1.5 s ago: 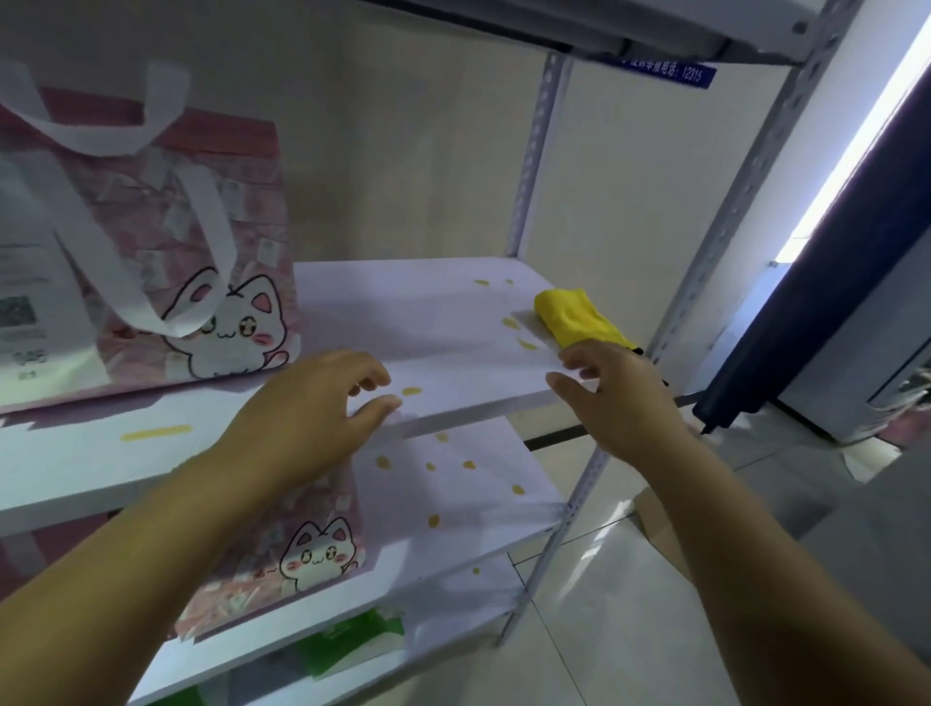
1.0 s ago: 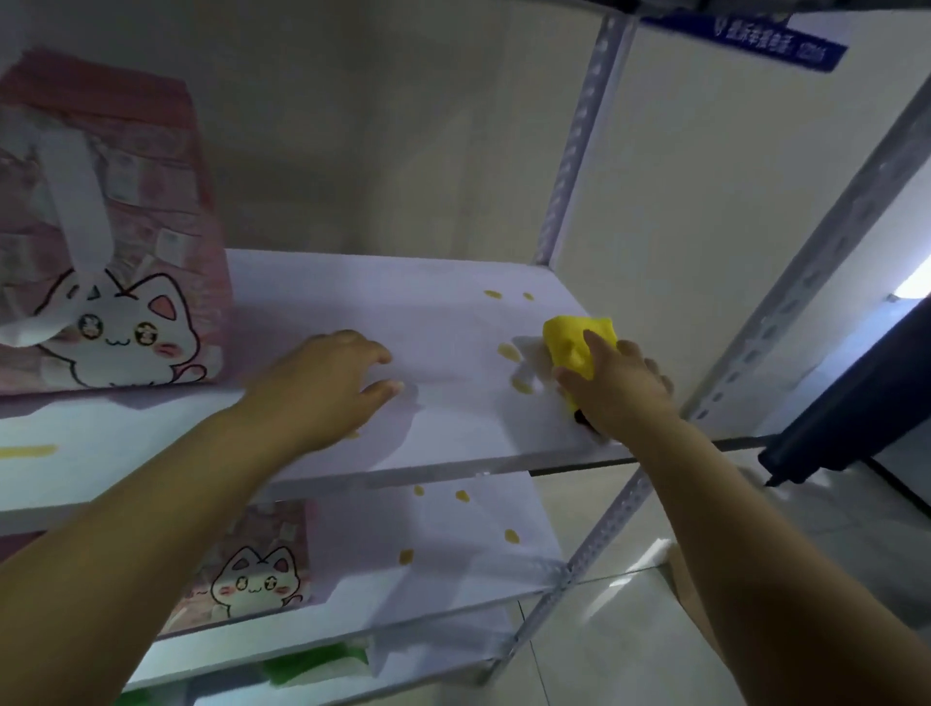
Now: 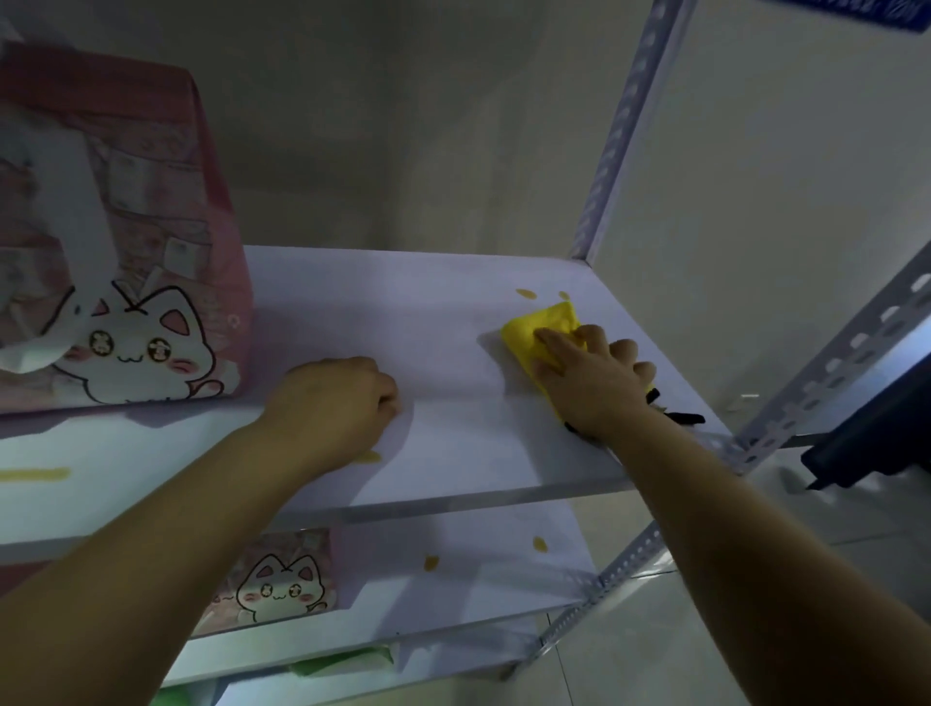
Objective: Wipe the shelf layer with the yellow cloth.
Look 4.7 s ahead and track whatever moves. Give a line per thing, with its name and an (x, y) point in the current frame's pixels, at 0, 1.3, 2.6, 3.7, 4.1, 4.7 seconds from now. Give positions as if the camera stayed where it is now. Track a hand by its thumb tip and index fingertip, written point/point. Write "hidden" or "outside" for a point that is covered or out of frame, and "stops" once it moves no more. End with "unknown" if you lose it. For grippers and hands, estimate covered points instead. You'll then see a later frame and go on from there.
yellow cloth with black trim: (553, 349) (566, 278) (516, 378) (464, 428) (356, 476) (120, 511)
left hand: (393, 408)/(381, 414) (456, 332)/(446, 309) (412, 352)/(405, 330) (232, 516)/(236, 504) (174, 568)/(184, 541) outside
right hand: (534, 357)/(538, 333) (547, 287)/(545, 275) (502, 392)/(501, 356) (444, 438)/(452, 410) (330, 491)/(352, 419) (98, 502)/(154, 449)

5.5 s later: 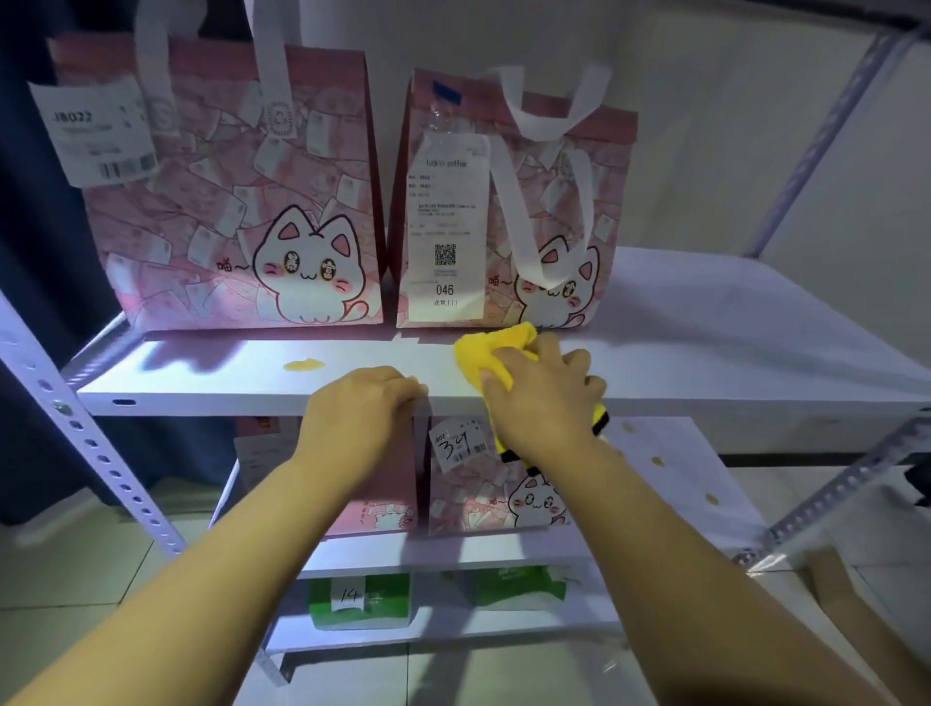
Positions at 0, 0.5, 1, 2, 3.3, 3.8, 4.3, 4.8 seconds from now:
yellow cloth with black trim: (506, 373) (498, 379) (387, 380) (315, 385) (654, 571) (756, 621) (705, 569) (674, 504)
left hand: (416, 391)/(424, 389) (356, 407)/(359, 393) (198, 399)/(189, 400) (176, 387)/(180, 396) (508, 566)/(500, 538) (611, 625)/(598, 599) (616, 570)/(607, 553) (625, 556)/(607, 535)
right hand: (488, 368)/(495, 350) (492, 378)/(494, 352) (361, 376)/(381, 354) (295, 370)/(316, 353) (650, 581)/(644, 523) (752, 623)/(745, 575) (705, 568)/(698, 539) (668, 506)/(670, 481)

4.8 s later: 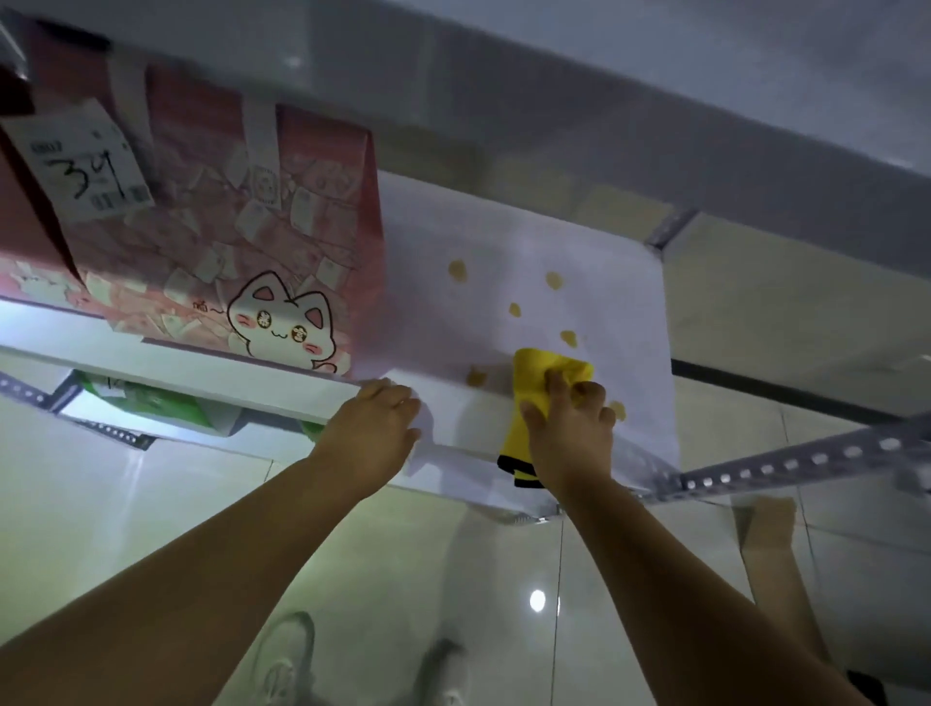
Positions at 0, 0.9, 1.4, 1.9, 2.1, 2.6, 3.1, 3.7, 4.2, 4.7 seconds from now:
yellow cloth with black trim: (544, 400) (514, 381) (632, 435) (540, 416) (603, 367) (575, 373) (544, 315) (571, 273) (556, 280) (515, 289)
left hand: (420, 446)/(416, 412) (419, 414)/(426, 395) (451, 414)/(451, 387) (445, 414)/(445, 394) (457, 402)/(457, 386) (456, 398)/(461, 384) (450, 386)/(442, 361) (437, 387)/(424, 387) (437, 385)/(423, 384) (447, 372)/(430, 357)
right hand: (529, 401)/(557, 367) (485, 393)/(496, 358) (619, 441)/(654, 420) (528, 433)/(539, 395) (590, 366)/(605, 345) (560, 381)/(571, 345) (527, 324)/(528, 293) (552, 281)/(558, 255) (541, 290)/(544, 262) (495, 298)/(497, 265)

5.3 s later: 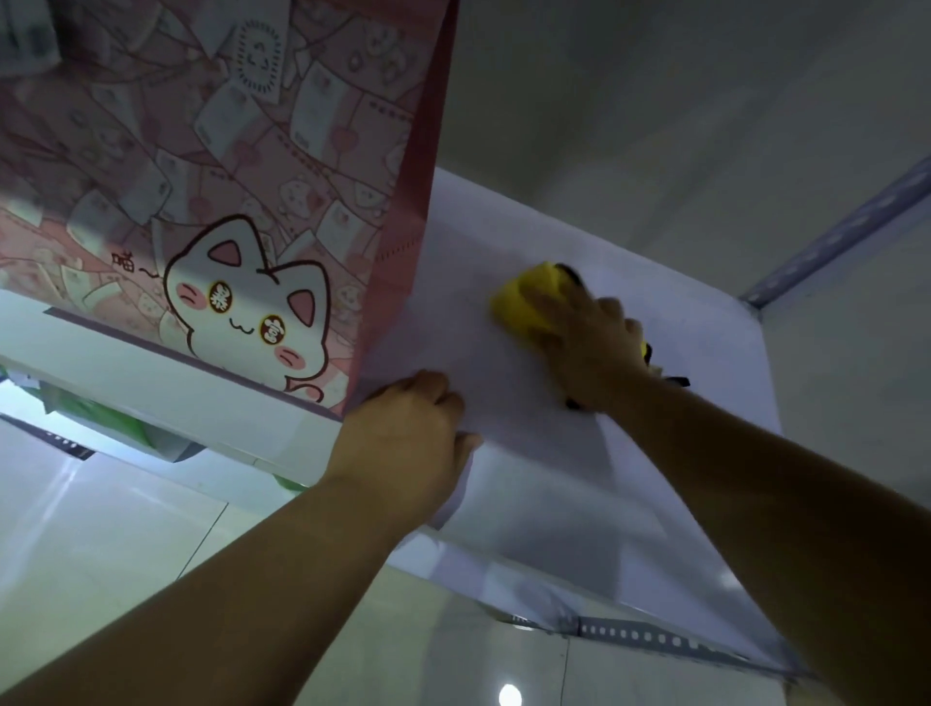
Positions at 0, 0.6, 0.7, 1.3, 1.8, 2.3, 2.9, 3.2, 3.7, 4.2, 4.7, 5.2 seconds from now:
yellow cloth with black trim: (550, 313) (614, 398) (585, 418) (610, 467) (665, 501) (661, 535) stops
pink patterned cat bag with handwritten number tag: (218, 182) (218, 182) (218, 182) (218, 182) (218, 182) (218, 182) (235, 212) (282, 233) (422, 281) (416, 236) stops
left hand: (481, 425)/(463, 399) (471, 447)/(457, 409) (473, 467)/(463, 421) (469, 511)/(470, 459) (441, 555)/(437, 496) outside outside (22, 233)/(4, 189) (217, 320)/(206, 227) outside outside outside
right hand: (544, 330)/(524, 284) (602, 422)/(603, 370) (574, 460)/(569, 398) (601, 515)/(614, 454) (576, 497)/(577, 434) (354, 412)/(328, 423) (287, 330)/(351, 251) (369, 365)/(404, 275) (549, 416)/(602, 354) (259, 334)/(313, 280) outside outside

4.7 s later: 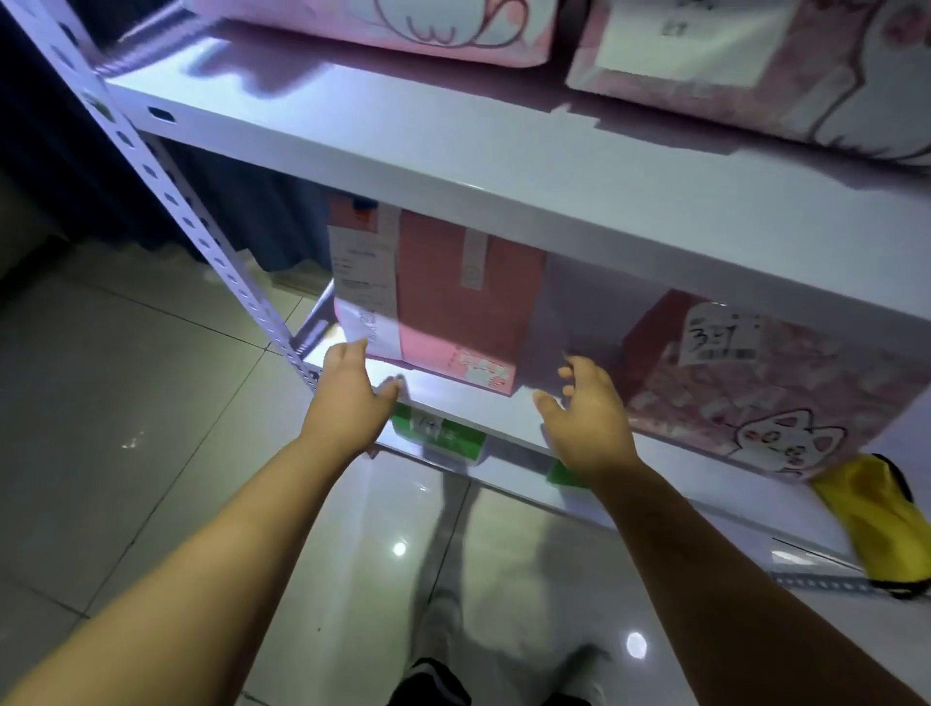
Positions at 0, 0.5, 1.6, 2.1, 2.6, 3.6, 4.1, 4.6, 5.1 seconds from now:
yellow cloth with black trim: (877, 521) (877, 521) (877, 521) (866, 505) (816, 489) (601, 556) (435, 486) (367, 352) (362, 333)
plain pink bag with long receipt: (436, 298) (447, 303) (533, 319) stops
left hand: (396, 375)/(364, 336) (380, 328)/(355, 309) (567, 430)/(556, 396) (760, 540)/(744, 508) (774, 537)/(760, 507) (515, 650)/(499, 606) (331, 545)/(323, 512) (258, 373)/(236, 342) (277, 318)/(267, 309)
right hand: (537, 391)/(561, 352) (504, 363)/(539, 322) (727, 474)/(724, 457) (908, 561)/(910, 536) (852, 524)/(876, 472) (624, 611)/(637, 540) (423, 511)/(442, 450) (339, 354)/(365, 327) (329, 340)/(341, 319)

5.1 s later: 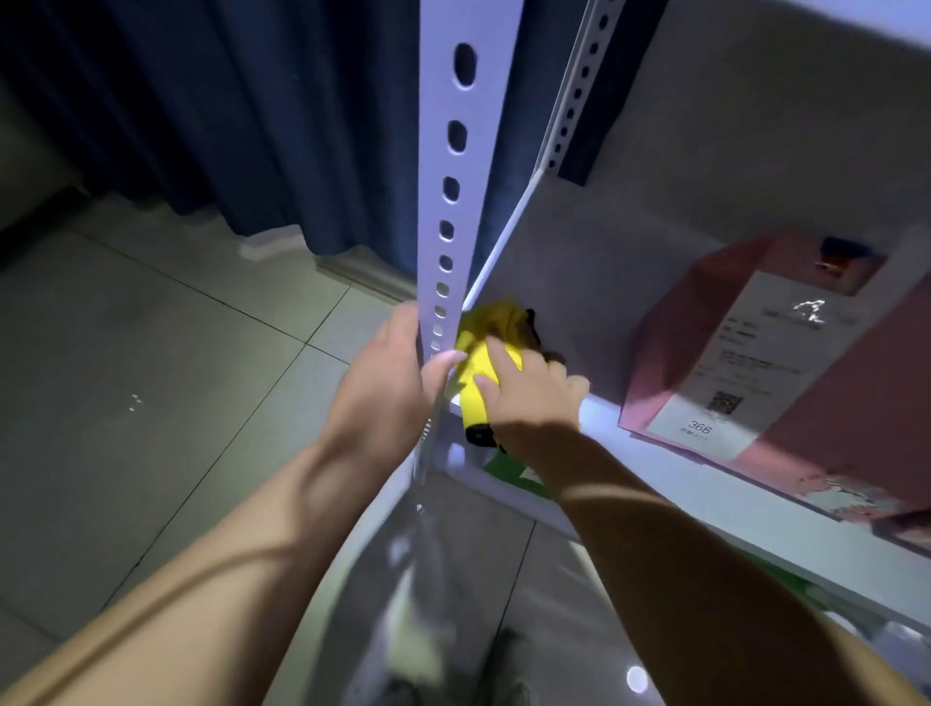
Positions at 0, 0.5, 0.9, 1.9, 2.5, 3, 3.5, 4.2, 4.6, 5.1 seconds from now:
yellow cloth with black trim: (492, 357) (495, 382) (490, 404) (644, 676) outside outside outside (894, 646) (878, 584) (867, 621)
left hand: (456, 347)/(439, 331) (453, 348)/(438, 332) (453, 345)/(435, 335) (518, 605)/(504, 570) outside outside (850, 682)/(838, 654) (812, 642)/(796, 611) (815, 643)/(801, 610) (806, 639)/(793, 605)
right hand: (481, 372)/(489, 342) (512, 390)/(504, 348) (496, 418)/(493, 375) (640, 644)/(640, 598) outside outside (920, 700)/(923, 670) (866, 626)/(896, 615) (859, 571)/(871, 551) (845, 608)/(854, 585)

